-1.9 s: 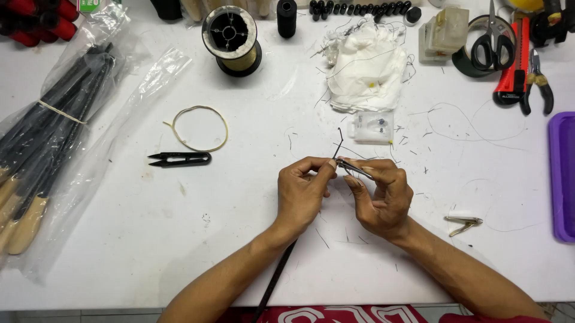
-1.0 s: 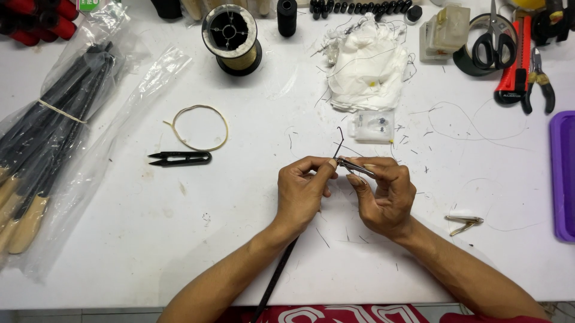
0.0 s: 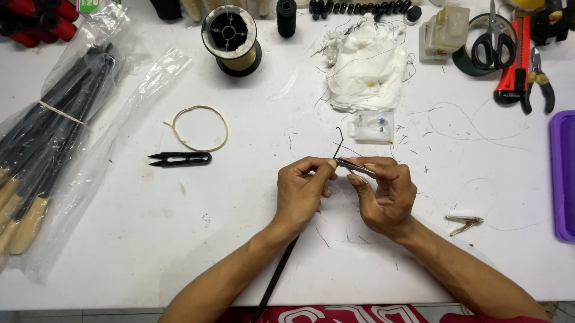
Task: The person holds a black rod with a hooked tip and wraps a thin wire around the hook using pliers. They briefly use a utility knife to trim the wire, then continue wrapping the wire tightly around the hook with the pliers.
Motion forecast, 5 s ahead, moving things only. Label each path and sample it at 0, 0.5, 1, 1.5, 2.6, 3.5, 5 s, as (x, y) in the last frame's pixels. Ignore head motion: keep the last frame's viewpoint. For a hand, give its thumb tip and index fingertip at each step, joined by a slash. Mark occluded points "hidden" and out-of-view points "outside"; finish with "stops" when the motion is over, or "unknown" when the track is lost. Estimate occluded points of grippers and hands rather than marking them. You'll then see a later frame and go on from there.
right hand: (353, 176)/(368, 169) (354, 175)/(367, 168) (352, 175)/(367, 167) (352, 174)/(367, 169) (353, 176)/(374, 163) (355, 175)/(376, 163) (365, 179)/(357, 184)

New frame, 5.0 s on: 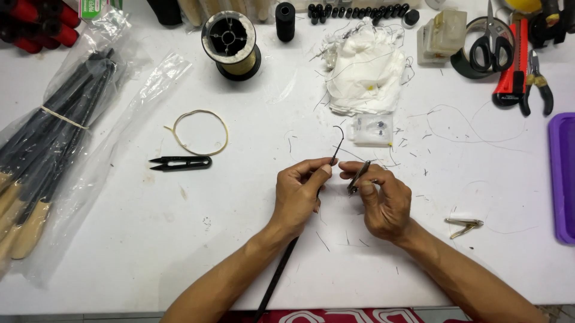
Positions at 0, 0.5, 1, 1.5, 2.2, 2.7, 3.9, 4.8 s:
black rod with hooked tip: (297, 233) (297, 233) (287, 231) (255, 258) (225, 259) (253, 247) (296, 226) (297, 235)
silver nail clipper: (358, 177) (357, 176) (358, 169) (346, 195) (329, 231) (332, 223) (328, 209) (328, 209)
red utility knife: (513, 63) (513, 63) (513, 63) (513, 63) (513, 63) (513, 63) (511, 63) (528, 105)
left hand: (330, 169)/(335, 160) (328, 169)/(334, 159) (318, 170)/(324, 160) (278, 201)/(288, 190) (238, 203)/(246, 193) (272, 194)/(282, 175) (322, 180)/(330, 175) (325, 187)/(330, 181)
right hand: (365, 183)/(357, 188) (364, 181)/(357, 188) (353, 175)/(358, 180) (308, 203)/(318, 200) (363, 139)/(374, 139) (327, 224)/(331, 212) (535, 63)/(534, 60) (516, 132)/(530, 120)

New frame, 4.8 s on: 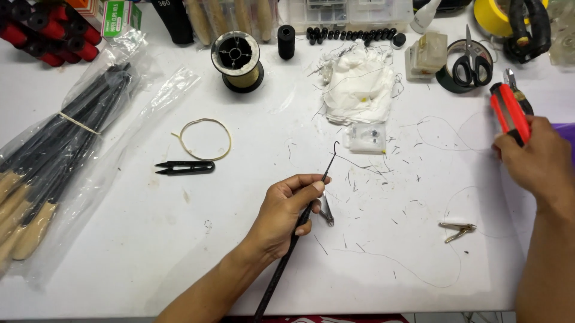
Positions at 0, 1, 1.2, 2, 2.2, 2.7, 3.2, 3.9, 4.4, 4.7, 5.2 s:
black rod with hooked tip: (296, 233) (287, 244) (286, 246) (291, 246) (293, 244) (294, 243) (295, 242) (298, 241) (303, 243) stops
red utility knife: (510, 115) (393, 159) (393, 156) (378, 191) (380, 194) (381, 205) (387, 210) (367, 216) (361, 215) (358, 211) (359, 209)
left hand: (323, 186)/(328, 182) (312, 191)/(320, 185) (311, 193)/(319, 186) (315, 199)/(324, 190) (316, 200)/(326, 191) (317, 202)/(325, 193) (317, 203)/(326, 194) (318, 198)/(328, 191) (322, 209)/(333, 193) (323, 206)/(331, 201) (329, 215)/(334, 207)
right hand: (502, 139)/(514, 129) (403, 177)/(391, 157) (410, 153)/(390, 156) (392, 179)/(377, 196) (393, 181)/(374, 200) (389, 196)/(377, 190) (398, 195)/(379, 200) (368, 225)/(361, 186) (345, 218)/(349, 193) (343, 213)/(345, 189) (341, 210)/(344, 187)

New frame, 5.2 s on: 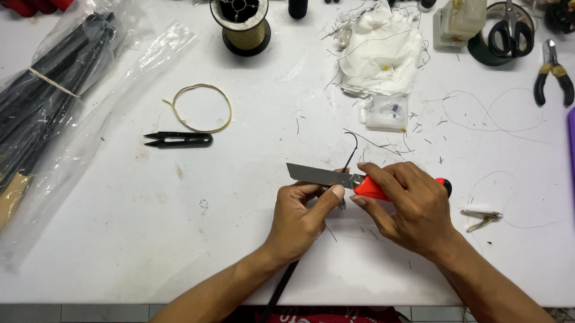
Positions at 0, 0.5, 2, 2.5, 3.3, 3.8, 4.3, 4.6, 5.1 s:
black rod with hooked tip: (314, 231) (313, 233) (309, 241) stops
left hand: (343, 196)/(347, 188) (345, 192)/(345, 177) (341, 189)/(346, 194) (341, 187)/(346, 194) (343, 190)/(345, 189) (343, 190)/(345, 190) stops
right hand: (356, 191)/(360, 166) (356, 193)/(362, 169) (355, 194)/(363, 175) stops

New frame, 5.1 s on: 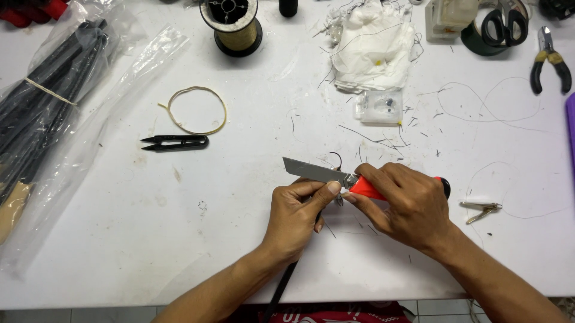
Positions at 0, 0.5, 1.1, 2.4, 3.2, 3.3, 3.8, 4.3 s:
black rod with hooked tip: (305, 239) (305, 238) (306, 237) (294, 234) stops
red utility knife: (382, 188) (383, 189) (402, 181) outside (563, 151) (574, 140) (555, 71) (550, 77)
left hand: (337, 185)/(341, 190) (336, 184)/(340, 191) (330, 171)/(342, 185) (318, 174)/(324, 161) (319, 175)/(326, 162) (318, 176)/(325, 163) (320, 173)/(326, 160) (319, 172)/(325, 158)
right hand: (349, 191)/(356, 172) (350, 191)/(359, 172) (380, 184)/(381, 156) outside (523, 150)/(557, 123) (551, 137)/outside (574, 50)/outside (410, 112)/(409, 95)

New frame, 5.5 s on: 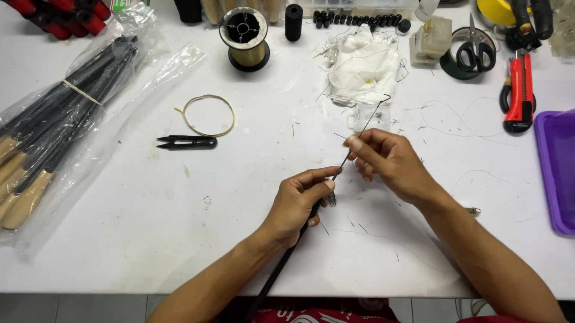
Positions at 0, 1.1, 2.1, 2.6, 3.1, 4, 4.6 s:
black rod with hooked tip: (310, 216) (294, 218) (251, 205) (252, 198) (251, 197) (250, 197) (258, 203)
silver nail clipper: (332, 196) (332, 196) (292, 138) (285, 130) (285, 130) (288, 131) (308, 113)
left hand: (333, 186)/(339, 173) (310, 161)/(323, 163) (260, 146)/(269, 146) (261, 144)/(270, 145) (259, 144)/(269, 144) (258, 144)/(268, 145) (270, 147)/(278, 144)
right hand: (352, 139)/(348, 146) (318, 147)/(318, 157) (286, 136)/(291, 134) (285, 136)/(289, 124) (287, 138)/(292, 124) (289, 137)/(293, 125) (308, 118)/(317, 104)

